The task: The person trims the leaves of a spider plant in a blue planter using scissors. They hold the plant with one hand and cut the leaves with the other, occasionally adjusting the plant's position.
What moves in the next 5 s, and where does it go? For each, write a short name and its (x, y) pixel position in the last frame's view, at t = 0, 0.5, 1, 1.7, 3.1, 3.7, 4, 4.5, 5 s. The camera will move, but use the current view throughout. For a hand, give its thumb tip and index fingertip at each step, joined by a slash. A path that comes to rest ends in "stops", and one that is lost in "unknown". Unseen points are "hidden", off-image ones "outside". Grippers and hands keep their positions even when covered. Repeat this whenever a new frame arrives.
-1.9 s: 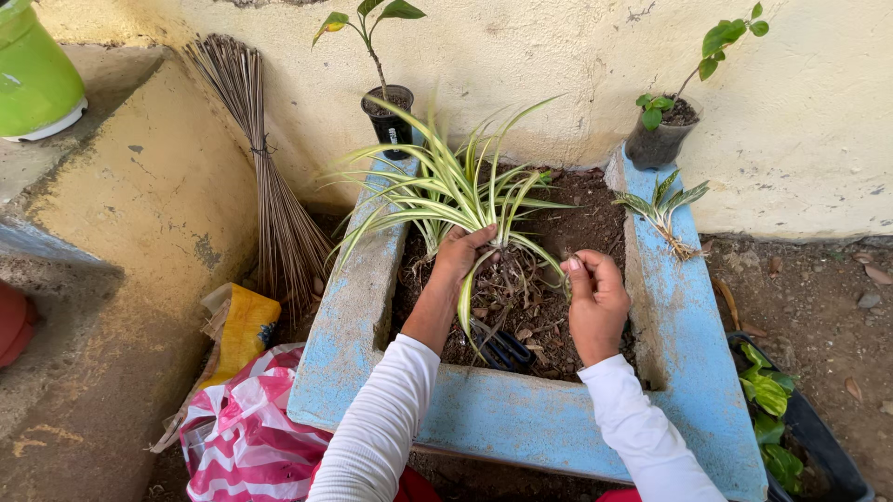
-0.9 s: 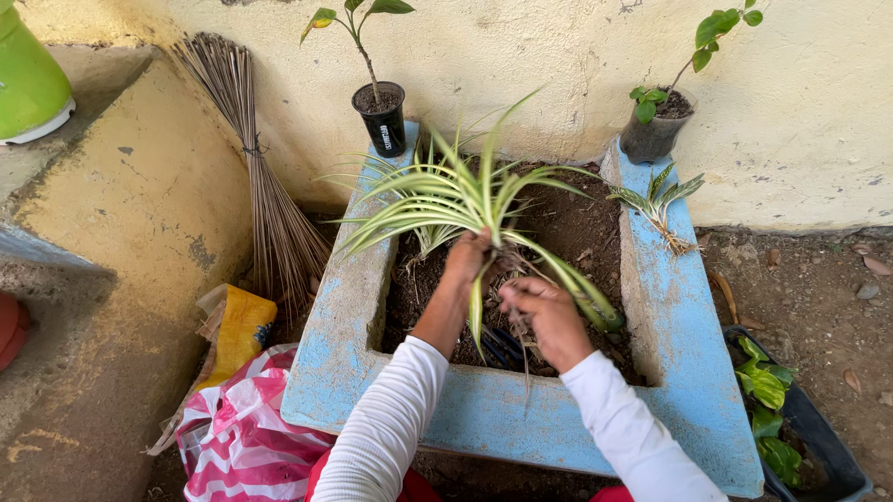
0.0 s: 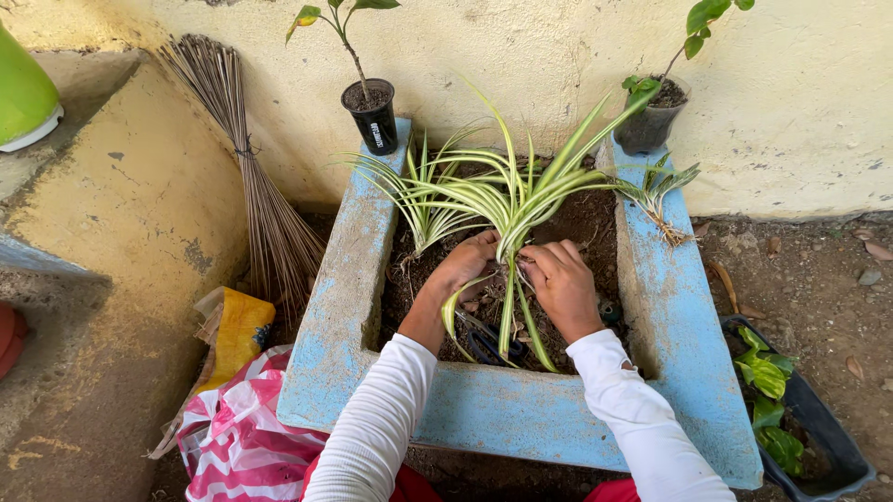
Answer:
large variegated spider plant: (516, 216) (517, 225) (501, 207) (510, 205) (528, 207) (515, 215) (522, 208) (506, 210) (501, 215)
left hand: (506, 243)/(517, 243) (503, 248)/(486, 266) (492, 238)/(496, 252) (502, 248)/(492, 252) (511, 244)/(519, 251) (505, 248)/(513, 255) (513, 244)/(512, 250) (521, 247)/(507, 246) (508, 245)/(506, 261)
right hand: (526, 265)/(526, 252) (529, 270)/(527, 260) (505, 283)/(504, 281) (545, 242)/(543, 241) (526, 254)/(516, 247) (511, 272)/(514, 265) (518, 265)/(520, 257) (520, 271)/(520, 264) (508, 279)/(513, 286)

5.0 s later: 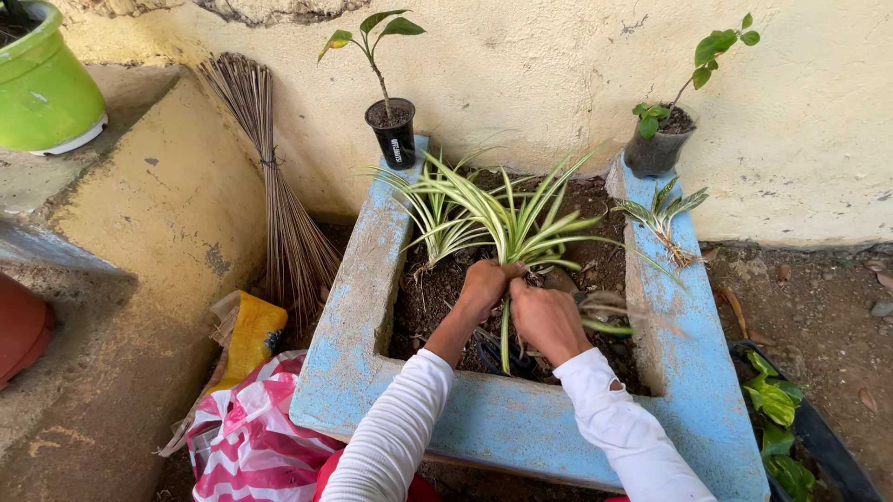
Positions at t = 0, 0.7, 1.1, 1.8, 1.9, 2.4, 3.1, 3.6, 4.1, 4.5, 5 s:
large variegated spider plant: (515, 231) (560, 240) (579, 240) (534, 215) (525, 211) (497, 199) (538, 221) (545, 229) (532, 219) (484, 200) (521, 219)
left hand: (520, 261)/(518, 276) (533, 266)/(538, 272) (515, 255)/(530, 261) (492, 235)/(503, 222) (487, 231)/(497, 216) (506, 244)/(502, 229) (538, 262)/(537, 248) (554, 264)/(547, 250) (532, 251)/(539, 257) (486, 226)/(495, 235) (512, 248)/(521, 255)
right hand: (520, 293)/(524, 301) (535, 284)/(533, 277) (496, 306)/(485, 298) (502, 326)/(490, 309) (498, 328)/(491, 305) (541, 253)/(544, 241) (542, 269)/(542, 264) (553, 264)/(552, 275) (544, 275)/(547, 278) (563, 284)/(562, 280) (538, 268)/(538, 236)

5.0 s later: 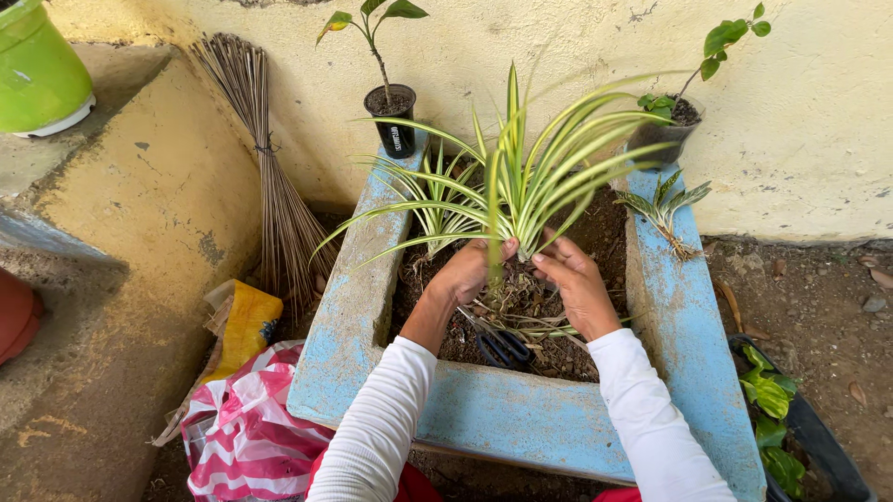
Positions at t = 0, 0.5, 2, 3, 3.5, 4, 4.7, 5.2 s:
large variegated spider plant: (523, 209) (523, 213) (515, 218) (506, 210) (486, 199) (530, 212) (549, 208) (548, 207)
left hand: (514, 239)/(522, 246) (503, 232)/(513, 237) (510, 236)/(517, 245) (515, 234)/(514, 245) (479, 215)/(495, 220) (517, 235)/(528, 244) (545, 245)/(536, 259) (539, 238)/(537, 254)
right hand: (539, 259)/(540, 227) (546, 261)/(541, 235) (519, 275)/(522, 274) (518, 276)/(522, 276) (527, 269)/(523, 271) (532, 276)/(535, 267) (552, 263)/(550, 265) (544, 262)/(544, 271)

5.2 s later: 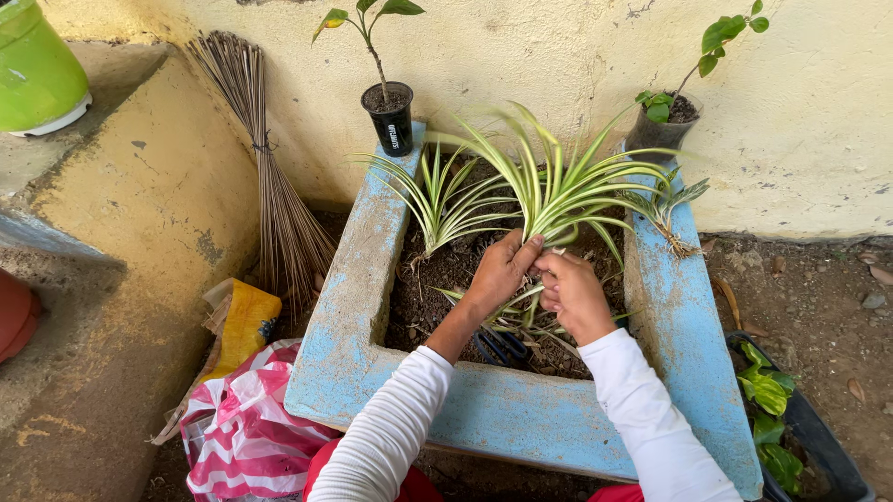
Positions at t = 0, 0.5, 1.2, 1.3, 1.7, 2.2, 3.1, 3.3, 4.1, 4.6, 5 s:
large variegated spider plant: (548, 205) (482, 187) (520, 194) (531, 195) (560, 206) (564, 216) (547, 220) (526, 224) (499, 207) (496, 219) (512, 219)
dark-handled scissors: (497, 344) (497, 344) (497, 344) (497, 344) (497, 344) (497, 344) (497, 344) (486, 342) (543, 332) (550, 286) (550, 273)
left hand: (538, 237)/(536, 253) (488, 221)/(481, 230) (489, 234)/(489, 240) (498, 236)/(496, 237) (523, 244)/(518, 234) (528, 249)/(522, 228) (498, 257)/(506, 233) (490, 249)/(489, 238) (485, 234)/(478, 240) (468, 238)/(470, 235) (478, 237)/(483, 237)
right hand: (544, 261)/(543, 270) (527, 272)/(527, 276) (562, 343)/(545, 319) (563, 333)/(550, 318) (579, 334)/(566, 333) (569, 261)/(566, 270) (542, 279)/(538, 270) (499, 363)/(503, 341) (549, 349)/(542, 325) (552, 313)/(561, 271) (560, 308)/(571, 260)

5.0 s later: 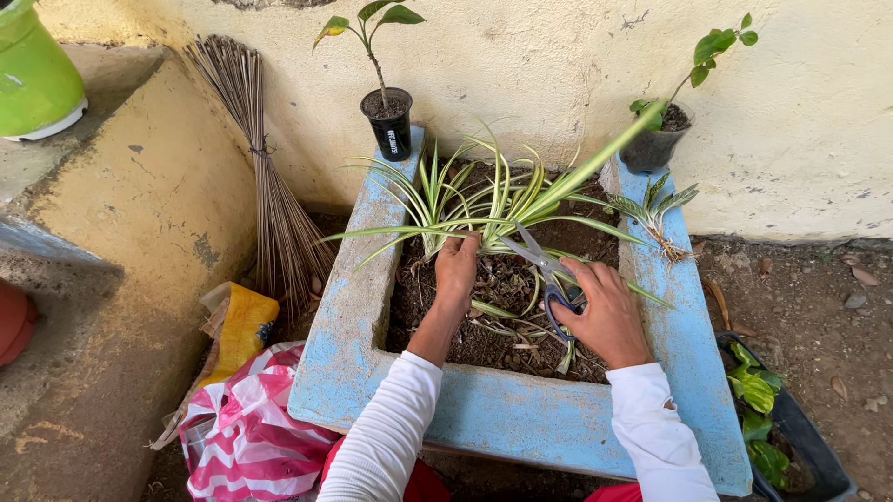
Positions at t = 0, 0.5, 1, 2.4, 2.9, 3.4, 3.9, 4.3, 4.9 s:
large variegated spider plant: (507, 220) (517, 226) (522, 224) (482, 232) (458, 140) (441, 192) (439, 190) (441, 193) (505, 203)
dark-handled scissors: (547, 273) (545, 276) (544, 275) (642, 243) (655, 246) (661, 242) (645, 229) (526, 312) (528, 333)
left hand: (474, 238)/(479, 239) (489, 239)/(490, 238) (492, 241)/(497, 241) (432, 248)/(441, 242) (431, 185)/(430, 169) (419, 229)/(409, 226) (404, 217)/(404, 212) (427, 228)/(414, 216) (504, 249)/(499, 237)
right hand: (555, 307)/(566, 260) (533, 303)/(559, 268) (526, 295)/(551, 263) (619, 252)/(644, 240) (633, 245)/(652, 244) (631, 252)/(663, 242) (616, 242)/(641, 231) (521, 327)/(535, 309) (530, 283)/(526, 271)

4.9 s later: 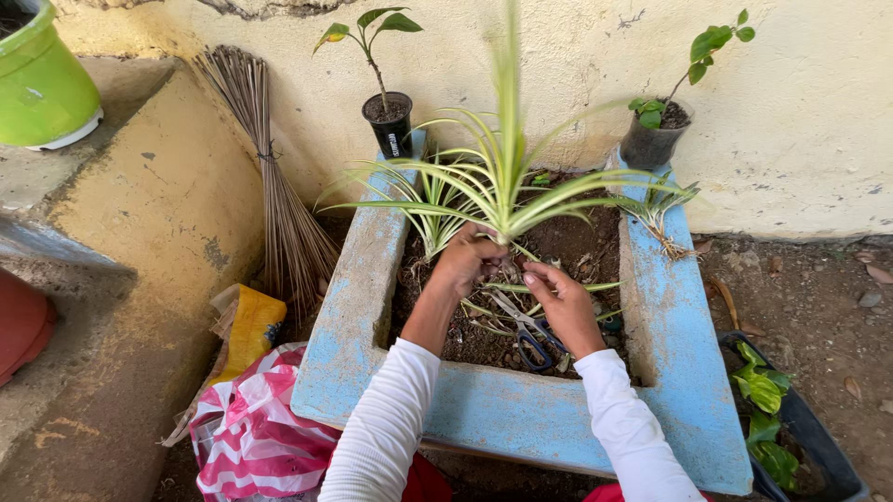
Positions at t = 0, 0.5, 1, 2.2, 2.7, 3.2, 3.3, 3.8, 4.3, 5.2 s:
large variegated spider plant: (502, 202) (514, 216) (507, 222) (480, 206) (505, 217) (457, 200) (444, 199) (475, 208) (510, 210) (495, 222)
left hand: (502, 249)/(497, 236) (525, 262)/(524, 261) (516, 265)/(518, 263) (500, 245)/(497, 247) (524, 260)/(518, 254) (488, 235)/(486, 238) (477, 230)/(471, 236) (502, 248)/(487, 246) (512, 240)/(507, 248) (523, 255)/(522, 254)
right hand: (527, 282)/(524, 270) (525, 290)/(527, 286) (524, 285)/(521, 278) (526, 283)/(526, 278) (523, 287)/(524, 281) (528, 288)/(531, 287) (517, 306)/(518, 309) (509, 293)/(515, 274) (540, 272)/(534, 262) (532, 280)/(534, 273)

